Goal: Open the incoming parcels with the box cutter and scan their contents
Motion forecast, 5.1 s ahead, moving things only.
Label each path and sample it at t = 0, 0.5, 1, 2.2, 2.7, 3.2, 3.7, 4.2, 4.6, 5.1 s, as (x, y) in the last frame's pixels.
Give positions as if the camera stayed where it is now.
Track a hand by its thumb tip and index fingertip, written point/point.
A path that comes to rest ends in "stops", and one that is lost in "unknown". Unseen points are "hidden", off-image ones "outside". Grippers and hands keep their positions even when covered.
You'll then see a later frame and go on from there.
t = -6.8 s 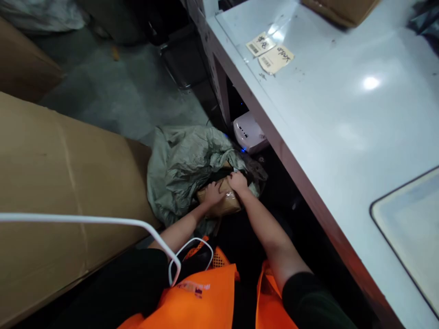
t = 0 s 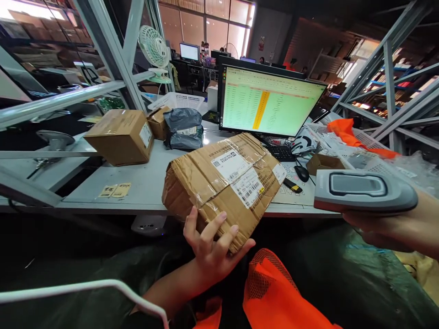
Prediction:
large crumpled taped cardboard box: (223, 187) (226, 193) (225, 190) hidden (173, 169) (156, 163) stops
gray handheld barcode scanner: (364, 192) (375, 190) (385, 188) (338, 189) stops
left hand: (249, 236)/(235, 233) (258, 242)/(250, 243) (252, 241)/(241, 241) unknown

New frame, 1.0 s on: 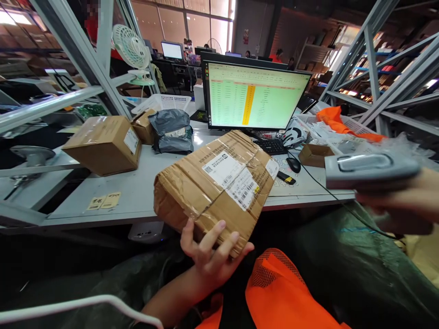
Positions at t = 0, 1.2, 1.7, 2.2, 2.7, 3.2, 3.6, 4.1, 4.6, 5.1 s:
large crumpled taped cardboard box: (216, 190) hidden (161, 173) (143, 170) stops
gray handheld barcode scanner: (370, 171) (330, 176) stops
right hand: (346, 183)/(357, 187) (268, 156)/(267, 152) (266, 155)/(267, 148) (260, 153)/(257, 150) (243, 151)/(241, 149) (244, 150)/(244, 147) (251, 146)/(254, 143) (252, 146)/(255, 142) (249, 149)/(247, 146) (242, 151)/(242, 150)

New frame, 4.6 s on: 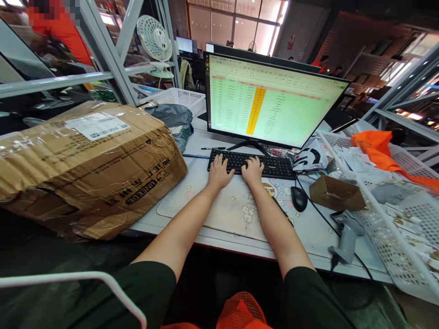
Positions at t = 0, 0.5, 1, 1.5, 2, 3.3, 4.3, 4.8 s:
large crumpled taped cardboard box: (93, 169) (93, 169) (93, 169) (93, 169) (93, 169) (93, 169) (154, 158) (157, 144)
left hand: (232, 169)/(227, 159) (231, 168)/(227, 161) (229, 166)/(226, 160) (228, 165)/(222, 158) (227, 165)/(222, 158) (231, 169)/(230, 163) (99, 212)/(70, 182) (90, 151)/(104, 151)
right hand: (245, 165)/(246, 160) (236, 165)/(238, 164) (238, 164)/(242, 157) (250, 164)/(260, 161) (258, 161)/(269, 159) (250, 163)/(259, 156) (196, 158)/(198, 152) (150, 185)/(183, 160)

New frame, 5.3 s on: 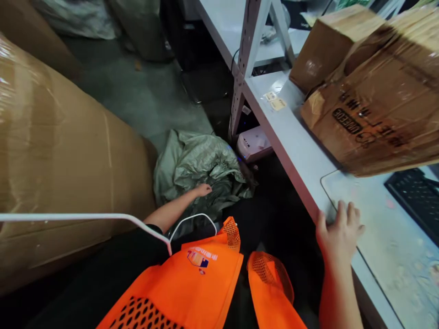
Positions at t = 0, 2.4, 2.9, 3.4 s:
green woven sack: (199, 169) (209, 161) (210, 166) (211, 175)
left hand: (223, 168)/(220, 165) (214, 152)/(211, 152) unknown
right hand: (318, 212)/(339, 201) (312, 207)/(334, 194) (311, 205)/(333, 193) (317, 206)/(333, 198)

